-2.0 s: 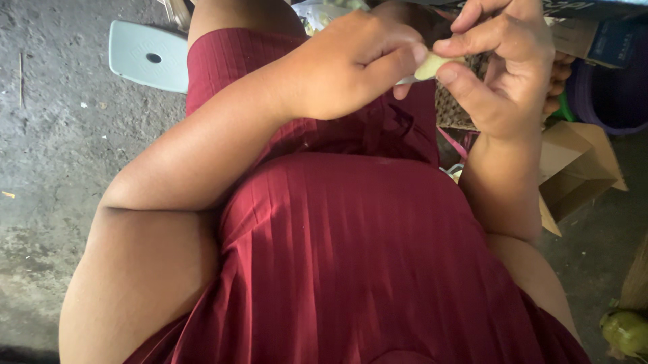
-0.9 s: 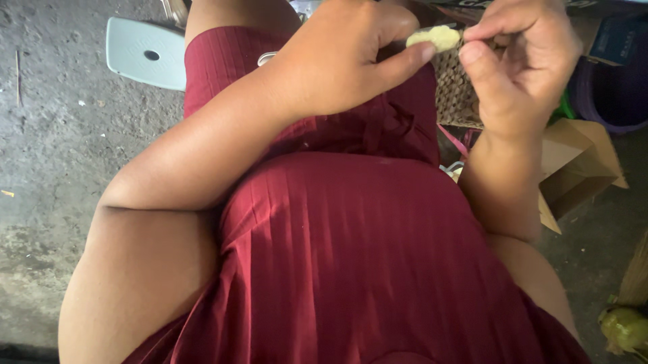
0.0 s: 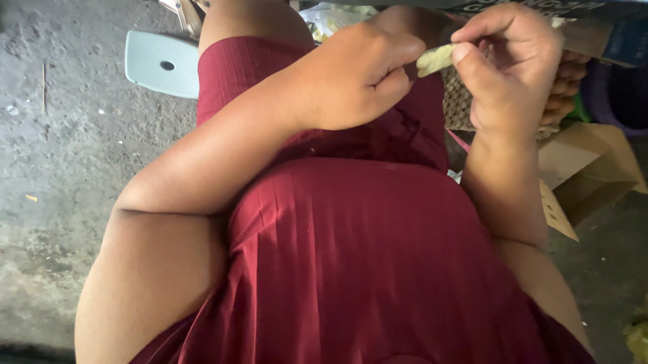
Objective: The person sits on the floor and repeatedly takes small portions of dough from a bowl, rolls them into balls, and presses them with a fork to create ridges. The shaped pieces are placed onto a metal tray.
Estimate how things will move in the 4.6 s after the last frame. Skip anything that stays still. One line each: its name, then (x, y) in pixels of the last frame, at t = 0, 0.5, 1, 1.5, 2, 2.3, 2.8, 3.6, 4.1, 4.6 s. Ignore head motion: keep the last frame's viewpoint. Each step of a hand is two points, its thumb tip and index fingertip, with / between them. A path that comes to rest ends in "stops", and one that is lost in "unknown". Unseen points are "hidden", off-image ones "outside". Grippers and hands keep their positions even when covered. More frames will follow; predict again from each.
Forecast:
metal fork: (413, 67) (417, 42) (416, 27) (422, 28) (416, 22) (419, 24) (416, 21) (420, 24) (415, 23) (354, 52)
small yellow dough piece: (435, 61) (448, 27) outside (452, 2) outside outside outside outside outside (464, 1)
left hand: (396, 74)/(397, 71) (406, 52)/(401, 58) (403, 38)/(400, 47) (406, 40)/(400, 53) (403, 35)/(399, 43) (405, 37)/(398, 49) (401, 35)/(395, 48) (406, 37)/(397, 51) (401, 39)/(394, 50) outside/(383, 27)
right hand: (459, 45)/(468, 34) (483, 15)/(488, 6) (428, 12)/(457, 16) outside (429, 2)/(457, 4) outside (458, 3)/outside outside outside (460, 15)/outside

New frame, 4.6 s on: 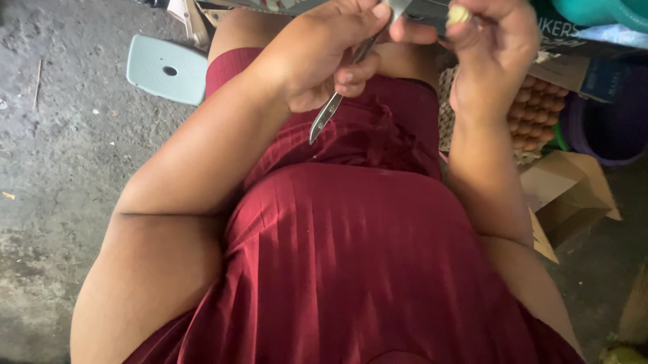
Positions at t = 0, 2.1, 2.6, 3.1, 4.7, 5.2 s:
metal fork: (356, 59) (436, 26) (595, 12) (603, 2) outside outside
left hand: (378, 5)/(385, 36) (428, 33)/(418, 60) (588, 6)/(568, 17) (587, 7)/(567, 16) outside/(554, 11) outside/(549, 14)
right hand: (455, 27)/(467, 10) (560, 4)/outside unknown

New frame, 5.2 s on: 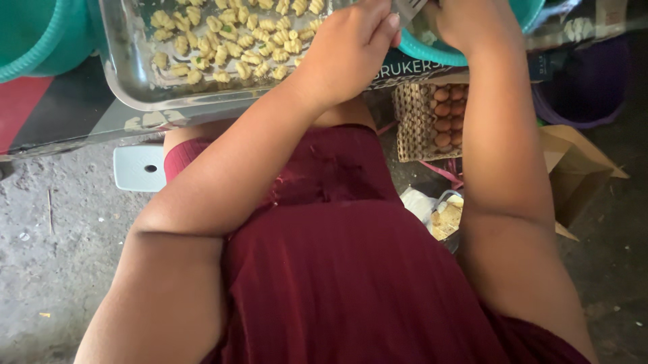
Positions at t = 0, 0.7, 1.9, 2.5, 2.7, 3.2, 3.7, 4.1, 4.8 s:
metal fork: (405, 10) (324, 100) (299, 113) (205, 174) (207, 167) (207, 169) (208, 171) (214, 167) (296, 156)
small yellow dough piece: hidden (396, 38) (316, 115) (307, 122) (313, 125) (317, 132) (306, 126) (310, 131) (307, 145)
left hand: (393, 19)/(387, 34) (317, 108)/(324, 120) (289, 122)/(290, 124) (305, 133)/(298, 128) (306, 135)/(297, 136) (307, 137)/(302, 143) (308, 135)/(301, 137) (310, 140)/(293, 148) (293, 137)/(298, 153)

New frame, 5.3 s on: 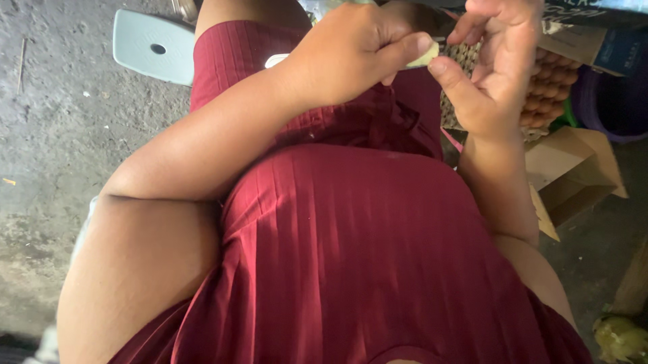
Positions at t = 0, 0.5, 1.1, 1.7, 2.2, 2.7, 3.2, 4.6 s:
metal fork: (277, 61) (276, 53) (278, 55) (275, 61) (406, 49) (410, 18) (415, 25) (415, 31)
small yellow dough piece: (425, 55) (427, 35) (430, 41) (429, 38) (430, 35) (431, 8) (439, 5) (442, 4)
left hand: (429, 38)/(405, 63) (421, 35)/(395, 46) (423, 44)/(395, 52) (420, 36)/(397, 49) (400, 50)/(405, 60) (393, 34)/(405, 37) (403, 34)/(409, 39) (403, 38)/(414, 46)
right hand: (435, 67)/(479, 14) (430, 44)/(452, 21) (436, 44)/(452, 31) (448, 28)/(456, 21) (450, 31)/(460, 13) (402, 37)/(440, 21) (434, 5)/(465, 4) outside

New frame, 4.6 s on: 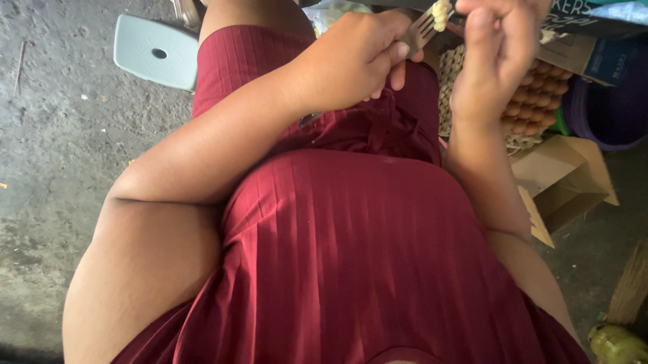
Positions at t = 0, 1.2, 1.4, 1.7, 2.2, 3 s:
metal fork: (414, 38) (409, 37) (410, 37) (408, 40) (336, 63) (337, 51)
small yellow dough piece: (440, 13) (442, 11) (442, 10) (443, 9) (445, 7) (396, 42)
left hand: (403, 45)/(413, 53) (399, 45)/(408, 51) (399, 46)/(408, 52) (397, 47)/(407, 54) (367, 10)/(387, 21) (360, 21)/(375, 33)
right hand: (463, 9)/(469, 7) (412, 23)/(451, 15) (428, 6)/(453, 12) outside/(449, 6) (457, 0)/(454, 4) (387, 45)/(403, 36)

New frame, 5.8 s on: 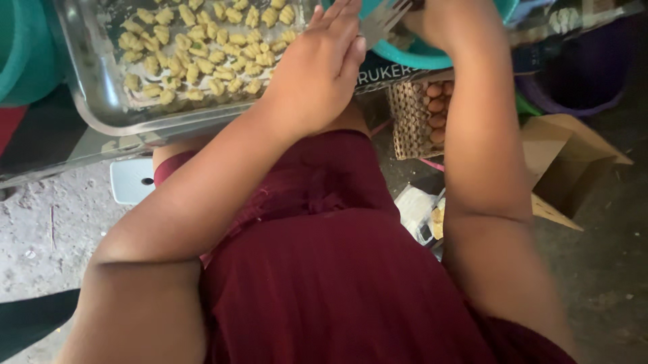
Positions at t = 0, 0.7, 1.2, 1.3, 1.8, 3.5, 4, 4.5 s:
metal fork: (373, 28) (375, 31) (373, 28) (373, 28) (371, 25) (353, 39) (360, 34) (308, 75)
left hand: (361, 40)/(362, 8) (356, 44)/(359, 17) (356, 41)/(359, 10) (356, 41)/(360, 5) (356, 38)/outside (345, 20)/(349, 39) (352, 32)/(353, 48) (305, 83)/(310, 88)
right hand: (401, 18)/outside (414, 19)/(419, 3) (424, 10)/(433, 1) (424, 11)/(434, 1) (414, 19)/(429, 4) unknown

